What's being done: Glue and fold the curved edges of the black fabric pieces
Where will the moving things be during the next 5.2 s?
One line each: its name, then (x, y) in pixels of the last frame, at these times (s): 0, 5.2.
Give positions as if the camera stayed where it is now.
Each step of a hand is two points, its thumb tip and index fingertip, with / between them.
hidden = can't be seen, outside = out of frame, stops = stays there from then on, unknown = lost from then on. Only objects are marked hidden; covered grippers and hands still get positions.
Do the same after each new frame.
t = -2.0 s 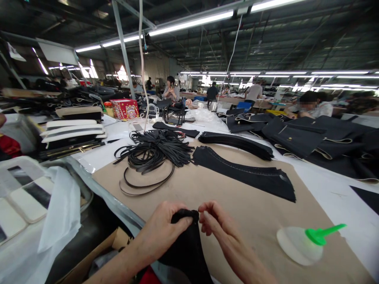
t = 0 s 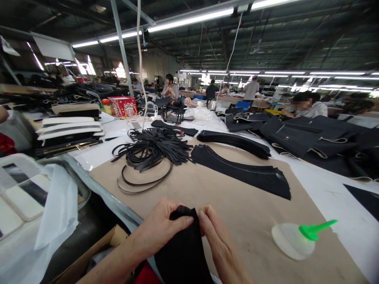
right hand: (202, 211)/(199, 227) outside

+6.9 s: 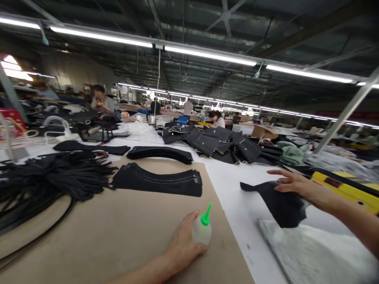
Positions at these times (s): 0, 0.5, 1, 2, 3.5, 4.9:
black curved fabric piece: (280, 200) (261, 221) (218, 266) outside outside outside
glue bottle with green nozzle: (202, 230) (211, 213) stops
left hand: (202, 250)/(197, 213) (208, 212)/(201, 195) outside outside outside outside

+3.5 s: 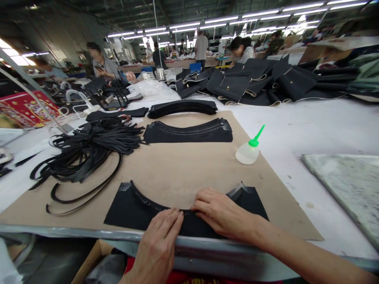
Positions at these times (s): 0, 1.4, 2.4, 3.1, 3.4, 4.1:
black curved fabric piece: (188, 223) (196, 224) (190, 221) stops
left hand: (169, 231)/(185, 216) (191, 224)/(199, 212) (207, 211)/(217, 208) (213, 220)/(221, 207) (220, 211)/(225, 201) (226, 213)/(236, 207)
right hand: (199, 214)/(197, 216) (213, 212)/(212, 213) (224, 209)/(221, 205) (232, 210)/(230, 209) (233, 210)/(230, 204) (244, 203)/(240, 203)

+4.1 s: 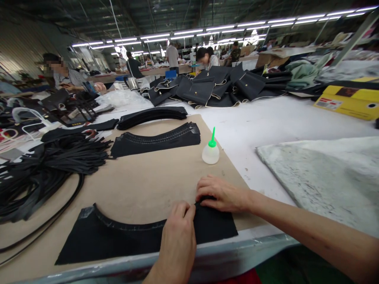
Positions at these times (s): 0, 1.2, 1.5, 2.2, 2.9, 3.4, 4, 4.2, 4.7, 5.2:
left hand: (186, 218)/(197, 209) (195, 206)/(205, 200) (196, 217)/(203, 199) (200, 209)/(206, 196) (199, 206)/(210, 196) (204, 206)/(215, 198) (206, 206)/(215, 196) stops
right hand: (202, 204)/(199, 205) (209, 198)/(205, 198) (214, 195)/(205, 198) (218, 194)/(208, 196) (220, 195)/(209, 191) (222, 193)/(212, 194) (232, 192)/(214, 193) (230, 188)/(214, 187) (231, 203)/(210, 193) (238, 203)/(213, 190)

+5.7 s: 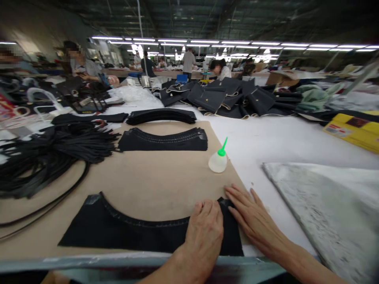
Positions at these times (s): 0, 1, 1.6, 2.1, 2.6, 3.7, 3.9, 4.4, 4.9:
black curved fabric piece: (155, 237) (157, 246) (147, 245) (148, 244) stops
left hand: (216, 219)/(220, 204) (192, 235)/(194, 219) (111, 236)/(128, 222) (135, 235)/(149, 227) (140, 249)/(152, 231) (136, 245)/(149, 229) (139, 247)/(150, 231) (139, 248)/(152, 231) (134, 245)/(149, 227)
right hand: (232, 211)/(222, 195) (229, 216)/(218, 201) (164, 235)/(151, 227) (166, 239)/(147, 228) (167, 248)/(152, 231) (166, 239)/(149, 230) (167, 240)/(150, 234) (169, 241)/(152, 233) (170, 243)/(153, 231)

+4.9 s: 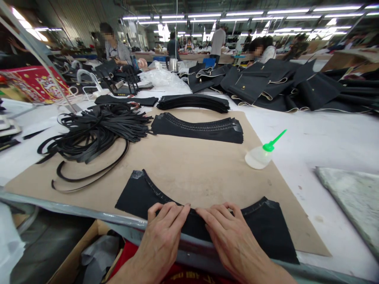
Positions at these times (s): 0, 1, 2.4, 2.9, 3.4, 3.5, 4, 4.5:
black curved fabric piece: (194, 225) (196, 225) (196, 227) (200, 229) (199, 229) (199, 231) (201, 229) (205, 230)
left hand: (179, 221)/(191, 209) (189, 222)/(193, 210) (187, 227)/(194, 214) (188, 228)/(197, 216) (176, 212)/(178, 199) (161, 203)/(161, 190) (192, 228)/(197, 218) (192, 217)/(198, 218)
right hand: (212, 228)/(196, 213) (213, 228)/(195, 212) (212, 232)/(194, 217) (223, 226)/(205, 208) (222, 223)/(213, 206) (223, 222)/(213, 206) (224, 219)/(211, 208) (232, 221)/(219, 212)

